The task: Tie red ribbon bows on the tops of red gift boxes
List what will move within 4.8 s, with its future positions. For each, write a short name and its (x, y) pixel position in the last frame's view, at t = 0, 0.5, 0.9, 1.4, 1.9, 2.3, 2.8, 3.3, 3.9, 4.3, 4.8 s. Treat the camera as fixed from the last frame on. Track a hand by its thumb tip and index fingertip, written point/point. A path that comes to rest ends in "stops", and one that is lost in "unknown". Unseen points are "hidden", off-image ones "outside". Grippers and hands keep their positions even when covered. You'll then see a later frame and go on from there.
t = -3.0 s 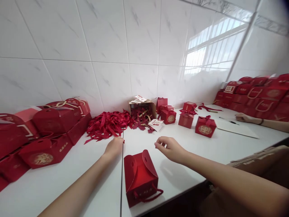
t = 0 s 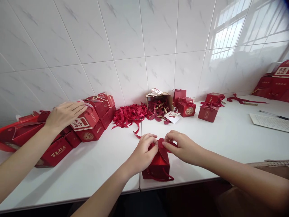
red satin ribbon: (171, 145) (171, 137) (160, 140) (151, 143) (146, 146) (144, 151) (152, 148) (164, 148) (163, 144) (161, 142) (160, 144)
left hand: (157, 145)/(158, 150) (154, 143)/(153, 131) (142, 145)/(137, 142) (146, 148)/(146, 144) (139, 147)/(139, 150) (141, 141)/(143, 144) (146, 146)/(142, 150) (150, 146)/(145, 150) (147, 170)/(151, 161) (134, 138)/(135, 130) (136, 112)/(140, 110)
right hand: (164, 142)/(165, 146) (167, 131)/(171, 134) unknown

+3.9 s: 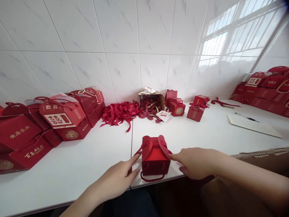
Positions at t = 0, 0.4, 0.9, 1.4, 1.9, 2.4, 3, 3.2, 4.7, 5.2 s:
red satin ribbon: (155, 142) (153, 140) (153, 141) (154, 142) (154, 144) (154, 144) (152, 119) (153, 116) (153, 146) (155, 147)
left hand: (138, 168)/(142, 160) (126, 137)/(127, 128) (130, 109)/(134, 107) (143, 91)/(147, 90) (140, 84)/(143, 89) (161, 95)/(154, 87) (152, 105)/(154, 95) (157, 108)/(155, 89) (120, 140)/(121, 139) (151, 145)/(141, 148)
right hand: (186, 168)/(170, 161) (178, 126)/(173, 118) (175, 113)/(176, 112) (173, 97)/(173, 99) (177, 92)/(179, 93) (162, 98)/(163, 104) (167, 113)/(153, 113) (168, 115)/(154, 110) (184, 146)/(182, 141) (158, 148)/(168, 143)

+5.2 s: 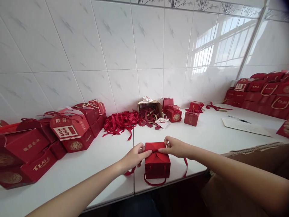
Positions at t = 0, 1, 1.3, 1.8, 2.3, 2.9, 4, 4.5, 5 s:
small red gift box with rope handle: (157, 161) (157, 165) (159, 159) (158, 165) (156, 164) (152, 170) (188, 120) stops
red satin ribbon: (156, 151) (156, 148) (157, 146) (156, 150) (155, 151) (144, 157) (188, 114) stops
red gift box with white double-happiness label: (71, 131) (71, 131) (71, 131) (71, 131) (71, 131) (71, 131) (71, 131) (75, 132) (85, 125)
red satin ribbon: hidden hidden hidden hidden hidden (129, 133) (159, 161) (165, 163) (172, 164)
left hand: (152, 150)/(144, 153) (154, 148)/(158, 148) (153, 154)/(163, 150) (149, 149)/(149, 151) (146, 149)/(142, 154) (133, 145)/(133, 141) (149, 150)/(149, 158) (80, 121)/(54, 117) (92, 132)/(75, 114)
right hand: (158, 152)/(167, 147) (154, 153)/(155, 154) (160, 154)/(162, 155) (167, 152)/(169, 153) (172, 150)/(175, 152) (162, 177)/(146, 170) (155, 164)/(158, 169) (159, 148)/(163, 163) (166, 140)/(173, 147)

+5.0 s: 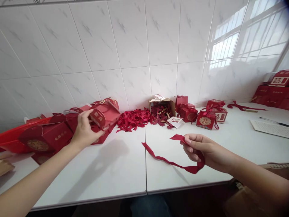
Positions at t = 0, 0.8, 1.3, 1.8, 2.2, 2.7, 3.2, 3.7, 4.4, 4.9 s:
red gift box with white double-happiness label: (102, 119) (156, 162) (156, 162) (158, 162) (158, 163) (158, 163) (158, 162) (158, 163) (155, 163) (159, 167)
red satin ribbon: (192, 168) (195, 172) (197, 174) (198, 175) (201, 178) (201, 178) (201, 179) (195, 175) (171, 134) (172, 163)
left hand: (108, 126)/(93, 108) (151, 153)/(154, 146) (153, 125)/(150, 126) (167, 149)/(169, 149) (167, 148)/(170, 148) (166, 148)/(169, 148) (161, 141)/(167, 147) (165, 141)/(164, 145) (144, 139)/(145, 129) (154, 152)/(145, 137)
right hand: (184, 140)/(192, 149) (179, 140)/(178, 144) (178, 140)/(177, 145) (179, 142)/(177, 147) (178, 143)/(179, 150) (179, 141)/(180, 148) (177, 145)/(178, 151) (175, 142)/(172, 144) (171, 119)/(171, 132) (157, 139)/(164, 154)

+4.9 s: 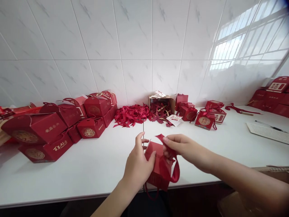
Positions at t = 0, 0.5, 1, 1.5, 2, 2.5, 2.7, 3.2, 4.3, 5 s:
red gift box with white double-happiness label: (158, 166) (164, 171) (166, 171) (158, 169) stops
red satin ribbon: (174, 163) (173, 172) (173, 174) (160, 154) (164, 156) (160, 158) (160, 156) (158, 151) (155, 151) (155, 152)
left hand: (154, 150)/(145, 134) (154, 153)/(150, 142) (155, 148)/(155, 156) (141, 146)/(140, 148) (152, 154)/(146, 165) (149, 155)/(137, 164) (148, 155)/(136, 163) (141, 149)/(133, 155) (131, 146)/(138, 154) (140, 107)/(143, 109)
right hand: (160, 137)/(166, 153) (155, 150)/(162, 165) (153, 155)/(166, 168) (181, 156)/(185, 158) (182, 154)/(188, 160) (179, 164)/(184, 166) (177, 154)/(180, 158) (178, 151)/(176, 153) (177, 150)/(169, 151) (180, 113)/(179, 114)

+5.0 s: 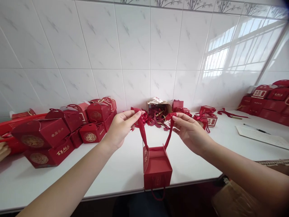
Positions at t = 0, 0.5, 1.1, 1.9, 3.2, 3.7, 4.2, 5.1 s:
red gift box with white double-happiness label: (157, 169) (157, 169) (157, 169) (157, 169) (158, 166) (158, 165) (160, 165) (168, 168)
red satin ribbon: (156, 149) (157, 149) (157, 115) (157, 121) (154, 155) (156, 155) (157, 155) (161, 148)
left hand: (142, 113)/(145, 114) (145, 98)/(149, 101) (160, 107)/(151, 96) (149, 120)/(145, 98) (148, 158)/(149, 154) (149, 157)/(143, 158) (143, 164)/(142, 171) (157, 153)/(162, 156)
right hand: (174, 117)/(174, 118) (174, 102)/(174, 108) (161, 106)/(161, 113) (168, 121)/(161, 123) (160, 164)/(158, 149) (166, 154)/(166, 147) (174, 151)/(175, 155) (161, 152)/(161, 154)

